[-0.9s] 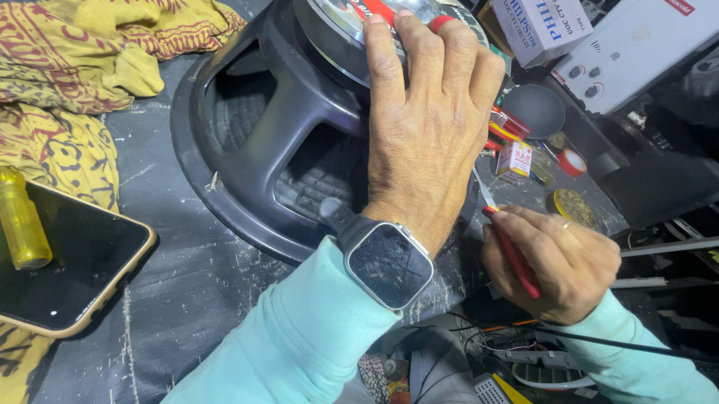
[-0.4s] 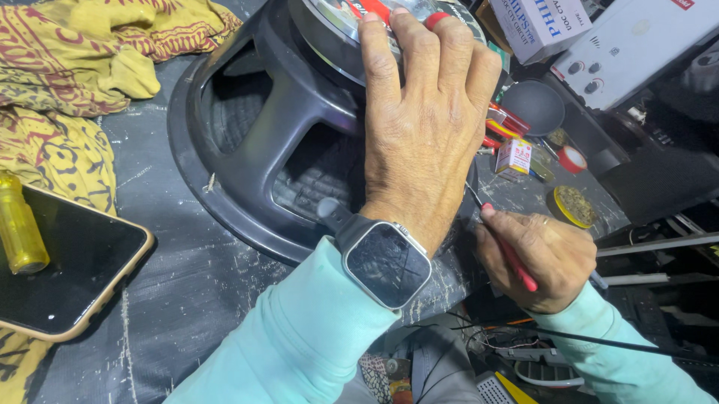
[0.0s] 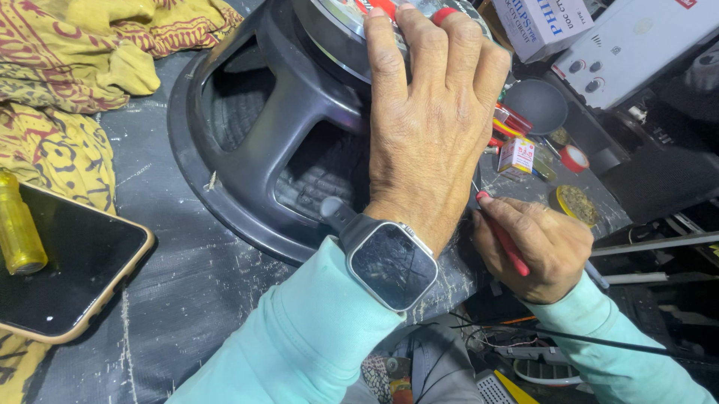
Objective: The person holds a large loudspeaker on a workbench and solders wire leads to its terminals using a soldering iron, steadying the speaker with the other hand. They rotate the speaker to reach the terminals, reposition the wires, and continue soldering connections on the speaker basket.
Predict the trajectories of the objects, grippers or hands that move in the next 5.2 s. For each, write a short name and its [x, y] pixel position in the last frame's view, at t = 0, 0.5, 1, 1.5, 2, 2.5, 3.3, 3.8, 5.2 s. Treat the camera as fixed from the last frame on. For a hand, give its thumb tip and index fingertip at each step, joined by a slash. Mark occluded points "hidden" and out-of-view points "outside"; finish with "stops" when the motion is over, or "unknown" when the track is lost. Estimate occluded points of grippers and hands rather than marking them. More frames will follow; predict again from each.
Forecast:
red-handled knife: [500, 231] [504, 222] [507, 209] [499, 208] [595, 267] [497, 195] [496, 207] stops
soldering iron: [595, 275] [595, 275] [595, 275] [595, 275] [595, 275] [595, 275] [591, 263] [589, 256] [651, 356]
left hand: [451, 96]/[463, 30] [453, 90]/[462, 25] [453, 91]/[462, 24] [455, 94]/[461, 30] [444, 96]/[456, 24] [435, 158]/[438, 39] [437, 157]/[445, 31] [438, 161]/[445, 33] unknown
right hand: [478, 217]/[490, 200] [486, 213]/[497, 192] [485, 202]/[499, 184] [478, 204]/[483, 181] [566, 240]/[580, 224] [506, 220]/[507, 192] [557, 198]/[569, 193] [633, 253]/[591, 264] [666, 346]/[651, 346]

